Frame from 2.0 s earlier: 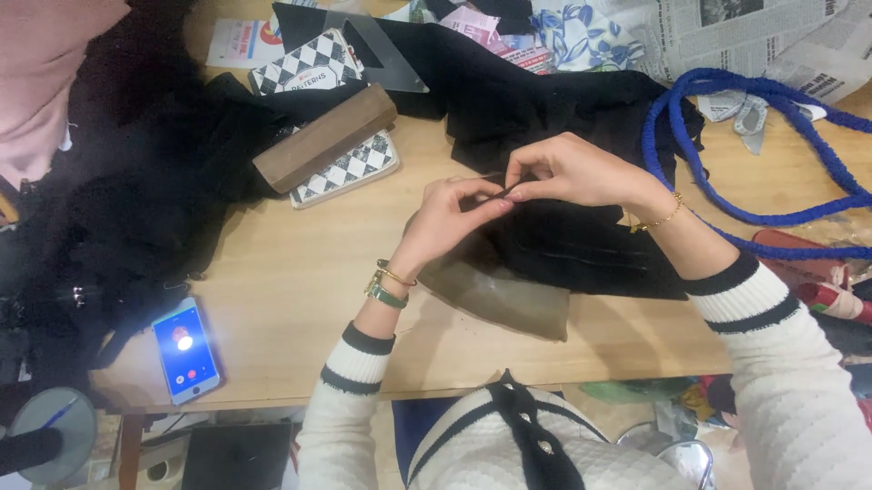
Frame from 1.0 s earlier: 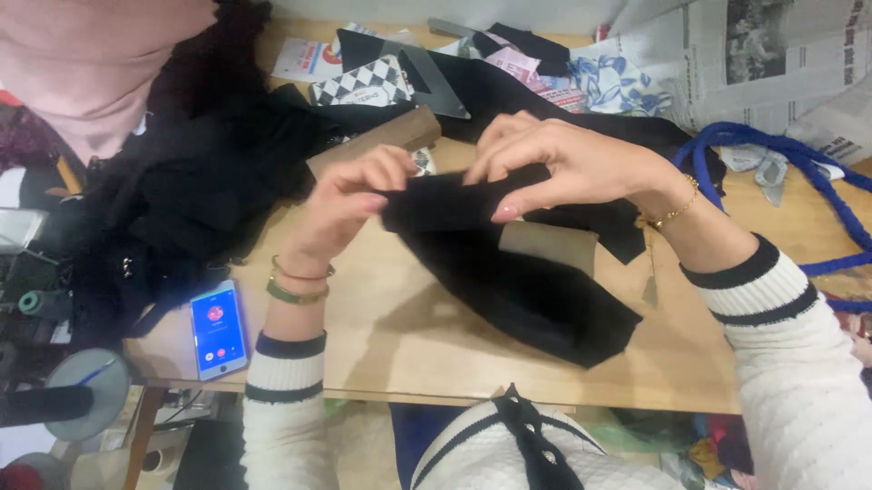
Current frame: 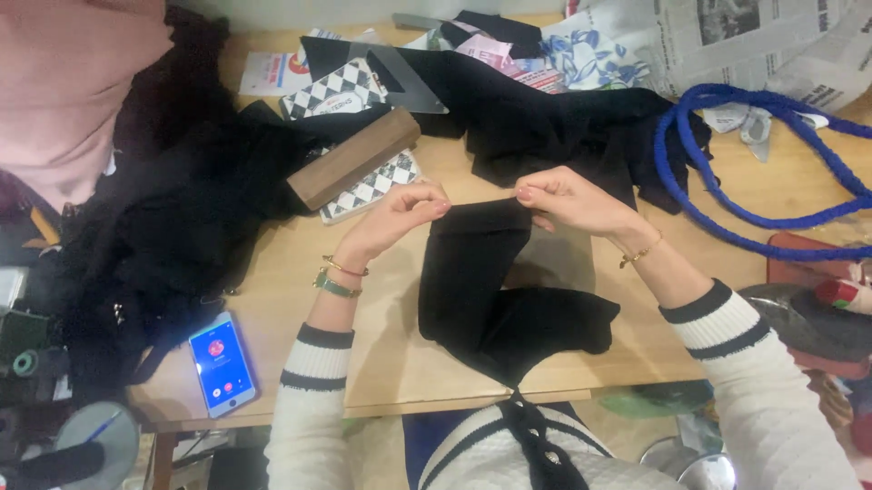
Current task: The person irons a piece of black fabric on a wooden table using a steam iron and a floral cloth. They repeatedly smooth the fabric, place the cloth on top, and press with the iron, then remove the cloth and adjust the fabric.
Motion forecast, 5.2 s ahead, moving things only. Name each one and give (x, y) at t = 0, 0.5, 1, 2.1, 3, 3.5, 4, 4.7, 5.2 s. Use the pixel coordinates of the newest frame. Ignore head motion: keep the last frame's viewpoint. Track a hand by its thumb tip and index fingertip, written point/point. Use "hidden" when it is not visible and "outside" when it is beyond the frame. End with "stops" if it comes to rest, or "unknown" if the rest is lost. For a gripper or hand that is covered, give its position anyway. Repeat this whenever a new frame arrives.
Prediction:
black fabric sleeve piece: (477, 299) (490, 300) (501, 302) (515, 301) (513, 299) (524, 298) (561, 288) (552, 287) (533, 270)
left hand: (449, 209)/(454, 217) (466, 211)/(477, 216) (499, 224)/(502, 218) (537, 229)/(534, 228) (531, 221)/(533, 222) (543, 228)/(549, 224) (555, 213)/(560, 201) (542, 202)/(543, 189) (504, 169)/(510, 139)
right hand: (521, 194)/(521, 221) (534, 202)/(539, 212) (541, 206)/(530, 206) (541, 224)/(536, 223) (533, 235)/(534, 227) (550, 227)/(552, 230) (641, 198)/(639, 209) (615, 197)/(617, 192) (579, 159)/(567, 138)

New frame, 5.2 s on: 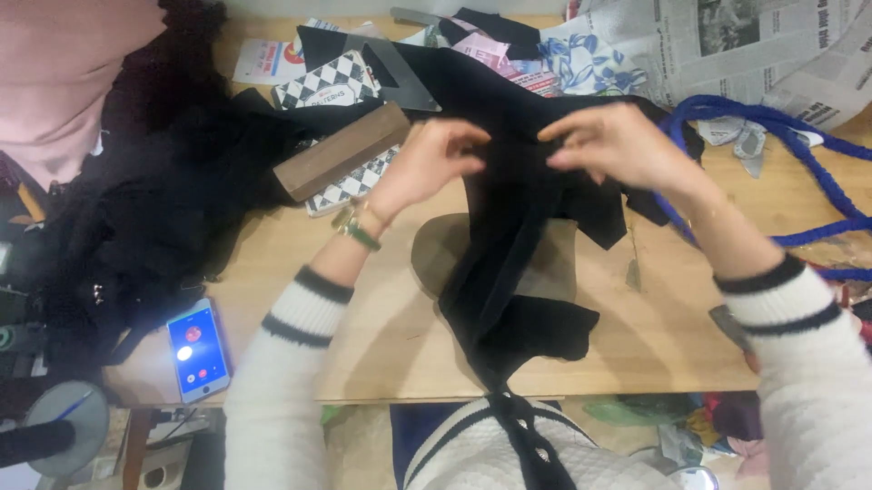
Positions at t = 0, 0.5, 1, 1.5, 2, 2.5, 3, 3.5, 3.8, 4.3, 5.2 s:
black fabric sleeve piece: (501, 265) (496, 66) (481, 190) (479, 188) (484, 192) (481, 192) (485, 195) (487, 195) stops
left hand: (478, 163)/(485, 133) (451, 79)/(466, 39) (470, 302)/(481, 287) (493, 292)/(493, 282) (490, 298)/(491, 291) (477, 299)/(475, 279) (480, 295)/(474, 284) (480, 291)/(473, 285) (475, 294)/(476, 292) (474, 297)/(472, 295) (502, 321)/(488, 292)

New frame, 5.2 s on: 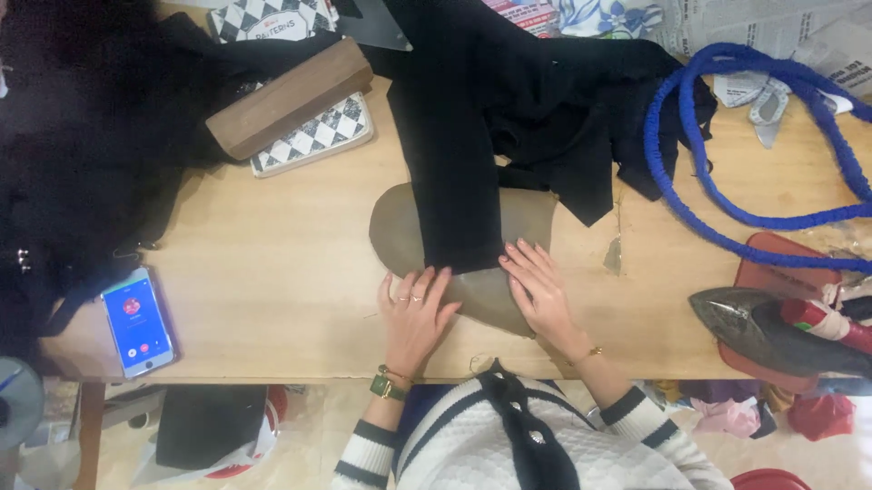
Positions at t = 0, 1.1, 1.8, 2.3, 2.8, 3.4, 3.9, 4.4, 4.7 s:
blue and white floral cloth: (609, 18) (609, 18) outside (756, 58) (501, 157) (453, 266) (472, 276) stops
left hand: (461, 303)/(449, 271) (493, 307)/(477, 259) (499, 316)/(482, 267) (500, 310)/(484, 263) (496, 312)/(478, 278) (497, 306)/(472, 326) (511, 310)/(468, 305) (508, 315)/(466, 292) (496, 338)/(465, 307)
right hand: (509, 277)/(498, 260) (520, 244)/(513, 229) (613, 19)/(607, 13) outside (488, 199)/(492, 199) (510, 318)/(510, 289) (577, 306)/(571, 287) (541, 311)/(545, 308) (491, 314)/(479, 281)

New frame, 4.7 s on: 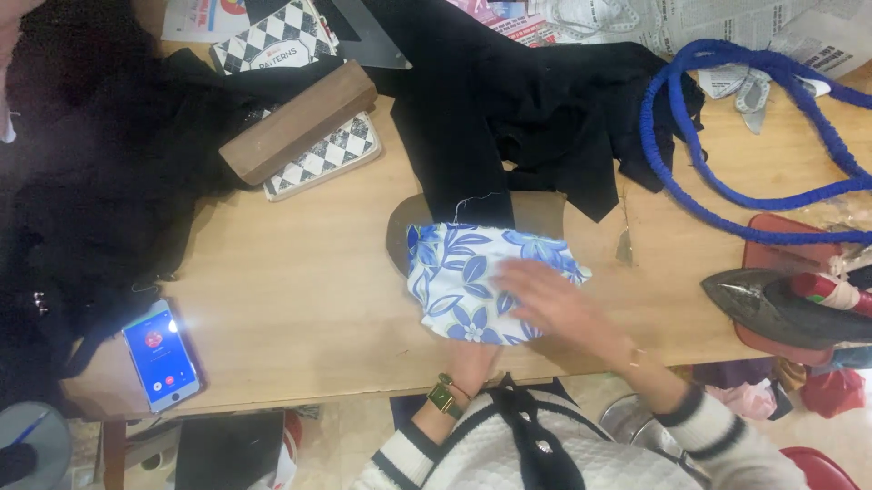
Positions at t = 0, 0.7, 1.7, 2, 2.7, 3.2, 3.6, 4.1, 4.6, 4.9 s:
steam iron with blue hose: (789, 306) (789, 306) (767, 314) (584, 297) (468, 265) (494, 252) (501, 251) (523, 256) (636, 278) (725, 294)
wooden block: (298, 121) (298, 121) (298, 121) (298, 121) (298, 121) (296, 118) (298, 120) (335, 173) (486, 265) (487, 268)
left hand: (517, 337)/(483, 310) (507, 322)/(484, 281) (490, 321)/(477, 284) (486, 320)/(473, 282) (325, 180)/(299, 153) (318, 138)/(286, 96) (318, 140)/(288, 96) (368, 185)/(312, 154) (501, 289)/(490, 235) (501, 294)/(498, 239)
right hand: (514, 311)/(499, 280) (495, 324)/(478, 277) (764, 317)/(789, 280) (594, 299)/(610, 258) (461, 281)/(486, 253) (478, 283)/(508, 256) (481, 284)/(510, 257) (498, 284)/(525, 261) (603, 297)/(633, 271) (700, 306)/(729, 266)

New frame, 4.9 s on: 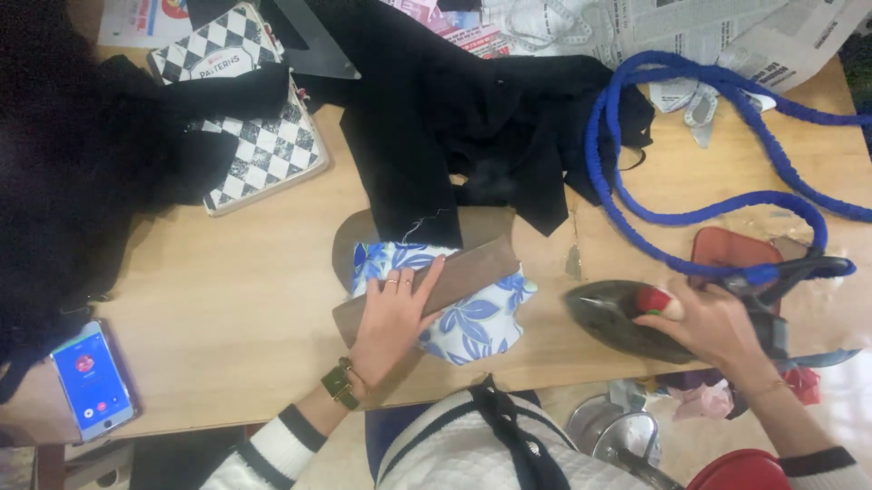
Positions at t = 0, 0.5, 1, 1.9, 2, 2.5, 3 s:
blue and white floral cloth: (447, 299) (447, 299) (447, 299) (607, 244) (623, 194) (579, 180) (579, 180)
steam iron with blue hose: (654, 318) (729, 307) (702, 308) stops
wooden block: (426, 290) (428, 289) (345, 251) (209, 165) stops
left hand: (444, 314)/(438, 260) (445, 311)/(440, 256) (367, 275)/(355, 225) (327, 212)/(321, 185) (354, 249)/(362, 221) (409, 312)/(410, 289) (392, 268)/(394, 260)
right hand: (642, 323)/(670, 284) (716, 301)/(755, 270) (558, 295)/(568, 266) (648, 170)/(648, 171) (656, 146)/(663, 138) (471, 285)/(470, 259) (450, 291)/(462, 249)

